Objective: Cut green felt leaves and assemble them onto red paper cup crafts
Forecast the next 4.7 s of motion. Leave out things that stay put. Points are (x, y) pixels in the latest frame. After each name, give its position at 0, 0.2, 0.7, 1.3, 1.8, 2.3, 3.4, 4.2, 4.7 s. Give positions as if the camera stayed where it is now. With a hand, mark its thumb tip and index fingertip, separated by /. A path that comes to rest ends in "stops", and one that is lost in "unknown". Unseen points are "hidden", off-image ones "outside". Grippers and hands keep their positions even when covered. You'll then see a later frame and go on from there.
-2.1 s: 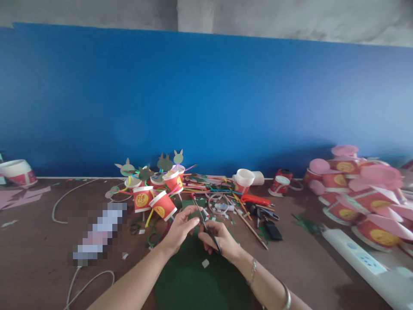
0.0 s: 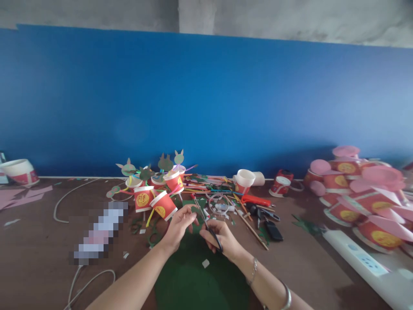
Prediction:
left hand: (197, 213)/(198, 215) (198, 214)/(199, 213) (198, 214)/(200, 213) (197, 213)/(197, 218) (200, 220)/(202, 223) (199, 217)/(197, 226) (197, 216)/(194, 224) stops

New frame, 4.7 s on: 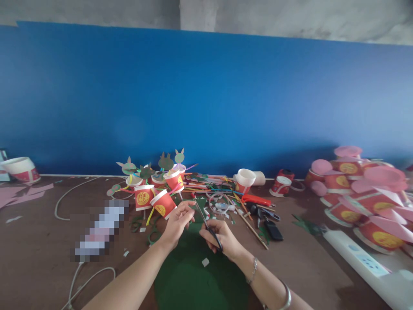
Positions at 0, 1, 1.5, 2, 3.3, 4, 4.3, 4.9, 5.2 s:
black-handled scissors: (208, 226) (208, 227) (208, 227) (208, 227) (215, 217) stops
left hand: (194, 211)/(193, 220) (198, 216)/(196, 223) (197, 215)/(193, 223) (195, 212)/(194, 220) (189, 218)/(194, 214) (188, 219)/(191, 207) (190, 221)/(194, 209) (194, 213)/(198, 205) (197, 214)/(202, 206)
right hand: (198, 233)/(204, 236) (198, 233)/(203, 237) (198, 233)/(203, 236) (199, 231)/(204, 235) (206, 219)/(209, 222) (206, 218)/(208, 222) (207, 218)/(209, 223) (207, 218)/(207, 218) (208, 216)/(209, 217)

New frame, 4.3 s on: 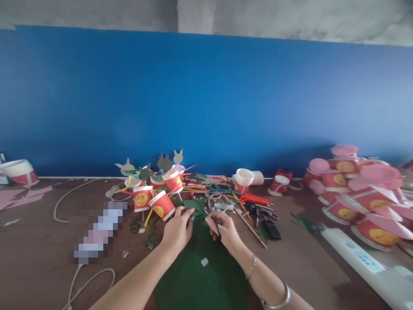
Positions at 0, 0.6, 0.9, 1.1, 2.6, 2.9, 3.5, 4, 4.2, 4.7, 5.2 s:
black-handled scissors: (214, 217) (214, 216) (216, 216) (219, 214) (210, 225) stops
larger green felt piece: (197, 207) (199, 207) (203, 206) (206, 207) (195, 207) stops
left hand: (189, 221)/(193, 209) (193, 214)/(197, 205) (196, 214)/(201, 206) (196, 215)/(201, 207) (199, 213)/(193, 224) (199, 214)/(194, 225) (201, 215)/(200, 225) (203, 216)/(204, 224) (202, 217)/(202, 224) (203, 218)/(205, 223) (200, 216)/(197, 227)
right hand: (205, 218)/(208, 223) (206, 218)/(206, 218) (207, 216)/(208, 217) (210, 215)/(214, 223) (200, 227)/(202, 231) (201, 226)/(203, 232) (201, 226)/(203, 231) (202, 227)/(204, 230) stops

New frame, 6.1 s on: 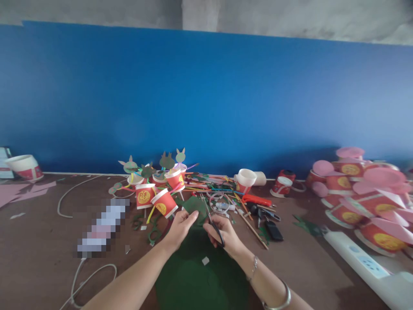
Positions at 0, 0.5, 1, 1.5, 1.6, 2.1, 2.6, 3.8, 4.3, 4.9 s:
left hand: (199, 212)/(198, 223) (197, 210)/(193, 222) (196, 209)/(193, 221) (194, 207)/(195, 214) (196, 209)/(197, 215) (196, 208)/(198, 212) (196, 209)/(197, 215) (193, 207)/(185, 217) stops

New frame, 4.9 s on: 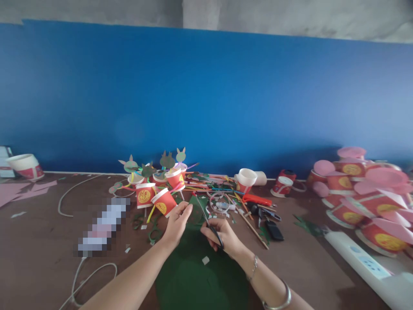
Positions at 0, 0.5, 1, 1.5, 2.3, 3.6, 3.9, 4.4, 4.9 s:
left hand: (192, 205)/(188, 216) (193, 207)/(189, 217) (198, 210)/(199, 218) (198, 212)/(196, 221) (197, 212)/(196, 220) (197, 212)/(195, 220) (196, 209)/(200, 213) (197, 211)/(202, 210) (195, 208)/(199, 212)

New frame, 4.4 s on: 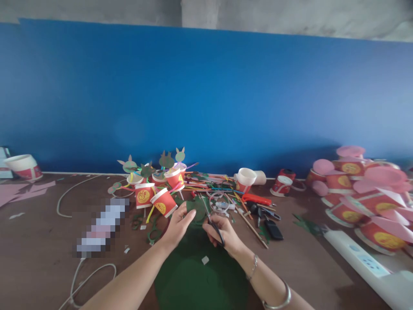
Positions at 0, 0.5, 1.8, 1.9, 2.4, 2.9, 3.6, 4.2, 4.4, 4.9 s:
left hand: (196, 210)/(202, 210) (194, 208)/(199, 212) (193, 208)/(194, 215) (193, 208)/(195, 215) (194, 208)/(195, 216) (193, 208)/(195, 214) stops
right hand: (202, 224)/(206, 230) (202, 225)/(206, 232) (201, 226)/(205, 232) (201, 225)/(205, 232) (201, 227)/(203, 228) (200, 226)/(203, 231) (202, 227)/(205, 209) (201, 228)/(203, 212) stops

